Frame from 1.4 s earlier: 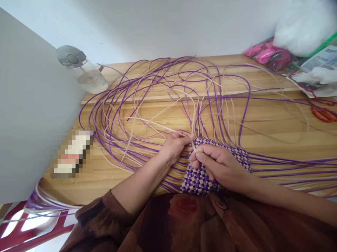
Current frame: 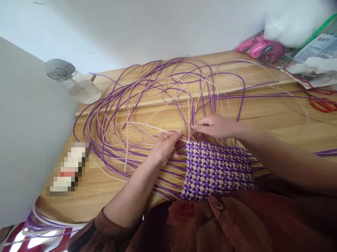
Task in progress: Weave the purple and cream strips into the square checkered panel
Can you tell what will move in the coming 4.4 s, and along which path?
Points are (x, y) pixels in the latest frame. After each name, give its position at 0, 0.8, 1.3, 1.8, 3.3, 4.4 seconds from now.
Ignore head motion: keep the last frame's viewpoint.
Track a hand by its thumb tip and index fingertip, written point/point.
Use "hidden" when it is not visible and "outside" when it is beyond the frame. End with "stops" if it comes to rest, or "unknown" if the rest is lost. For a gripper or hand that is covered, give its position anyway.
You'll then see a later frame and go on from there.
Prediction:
purple and cream checkered woven panel: (217, 169) (222, 171) (224, 172) (221, 170) (219, 168) (219, 172)
purple weaving strip: hidden hidden hidden hidden (201, 126) (212, 167)
left hand: (186, 129)/(187, 140) (195, 143)/(187, 153) (200, 145)/(193, 133) (205, 146)/(199, 148) (205, 143)/(202, 143) (210, 146)/(205, 144)
right hand: (190, 126)/(200, 134) (198, 138)/(195, 141) (202, 143)/(204, 145) (201, 141)/(204, 139) (203, 120)/(198, 116) (208, 155)/(200, 134)

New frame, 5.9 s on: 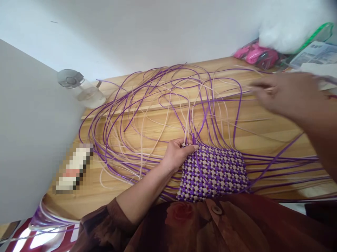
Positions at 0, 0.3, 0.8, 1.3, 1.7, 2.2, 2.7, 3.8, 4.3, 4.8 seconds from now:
purple weaving strip: (201, 170) (199, 167) (199, 168) (198, 167) (199, 166) (198, 165) (196, 164) (194, 164) (194, 161) hidden
purple weaving strip: hidden hidden hidden hidden hidden hidden hidden (207, 142) (209, 147) (218, 143)
left hand: (202, 147)/(196, 147) (201, 146)/(196, 147) (201, 146)/(196, 145) (203, 146)/(197, 145) (202, 147)/(197, 145) (202, 147)/(198, 143) (201, 145)/(194, 141) (201, 140)/(198, 142) (201, 141)/(198, 142) (198, 138)/(198, 141)
right hand: (237, 100)/(230, 101) (198, 141)/(197, 141) (201, 137)/(202, 140) (197, 129)/(200, 130) (205, 132)/(205, 136) (197, 130)/(205, 136) (206, 144)/(216, 148) (206, 146)/(208, 146) (203, 153)/(197, 152) (198, 138)/(200, 141)

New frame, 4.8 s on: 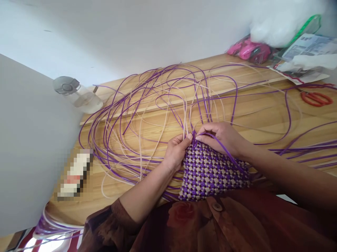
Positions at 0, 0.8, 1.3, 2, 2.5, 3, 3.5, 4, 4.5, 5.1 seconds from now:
purple weaving strip: (216, 139) (214, 142) (212, 144) (205, 142) (193, 135) (185, 126) (182, 124) (181, 124) (166, 142) (159, 140)

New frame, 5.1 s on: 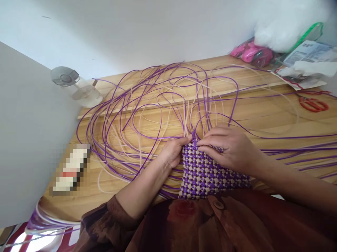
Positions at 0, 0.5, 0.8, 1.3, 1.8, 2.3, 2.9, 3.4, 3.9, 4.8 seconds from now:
purple weaving strip: (197, 142) (200, 146) (200, 149) (200, 153) (197, 151) hidden hidden hidden hidden hidden
purple weaving strip: (161, 138) (160, 136) (159, 135) (161, 135) (161, 136) (163, 135) (161, 136) (177, 129) (190, 128) (224, 124)
cream weaving strip: hidden hidden hidden hidden hidden (193, 126) (197, 107) (188, 118) (188, 118) (192, 132)
left hand: (196, 137)/(193, 138) (196, 138)/(192, 141) (197, 138)/(190, 143) (197, 137)/(193, 142) (200, 139)/(196, 143) (198, 139)/(196, 140) (198, 141)/(195, 143) (196, 149)/(192, 144) (196, 145)/(191, 139) (198, 146)/(193, 143)
right hand: (201, 147)/(198, 147) (202, 150)/(203, 151) (203, 154)/(211, 160) (205, 163)/(206, 166) (198, 158)/(203, 164) (192, 129)/(196, 136) (198, 100)/(204, 105) (187, 127)/(189, 128) unknown

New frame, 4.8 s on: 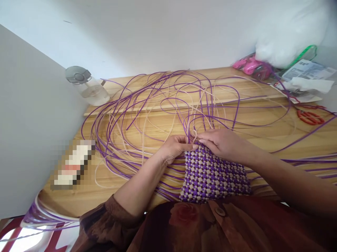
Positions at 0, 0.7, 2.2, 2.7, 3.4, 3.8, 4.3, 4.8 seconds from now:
purple weaving strip: (221, 122) (221, 122) (221, 122) (221, 122) (208, 132) (201, 137) (211, 141) (201, 134)
cream weaving strip: (196, 134) (205, 164) (204, 164) (205, 163) (201, 144) (196, 133) stops
left hand: (201, 148)/(196, 146) (203, 147)/(198, 145) (200, 141)/(195, 142) (200, 141)/(195, 144) (203, 142)/(197, 144) (201, 139)/(196, 144) (201, 143)/(196, 143) (202, 142)/(196, 143)
right hand: (202, 140)/(199, 143) (200, 137)/(188, 135) (197, 141)/(207, 149) (205, 145)/(216, 152) (207, 141)/(201, 143) (198, 136)/(199, 140) (211, 144)/(213, 147) (201, 136)/(203, 139)

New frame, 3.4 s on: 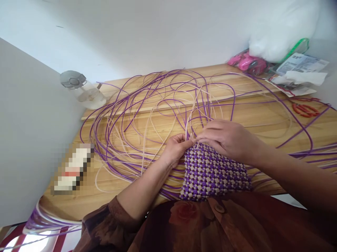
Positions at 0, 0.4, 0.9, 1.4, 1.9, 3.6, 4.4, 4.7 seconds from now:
purple weaving strip: (206, 132) (198, 135) (208, 139) (197, 132) (192, 133) (186, 132) (169, 135) (162, 135)
cream weaving strip: (198, 141) (193, 131) (193, 133) (191, 133) (192, 136) (191, 137) (190, 138) (196, 131)
left hand: (199, 140)/(194, 142) (198, 137)/(193, 142) (198, 140)/(193, 141) (199, 140)/(193, 141) (199, 141)/(194, 140) (199, 141)/(194, 142) (195, 136)/(191, 134) (193, 139)/(190, 140)
right hand: (203, 139)/(198, 141) (195, 134)/(196, 138) (208, 141)/(210, 145) (197, 134)/(199, 137) (196, 136)/(188, 135) (182, 124)/(187, 121) (179, 138)/(186, 136) (199, 135)/(203, 133)

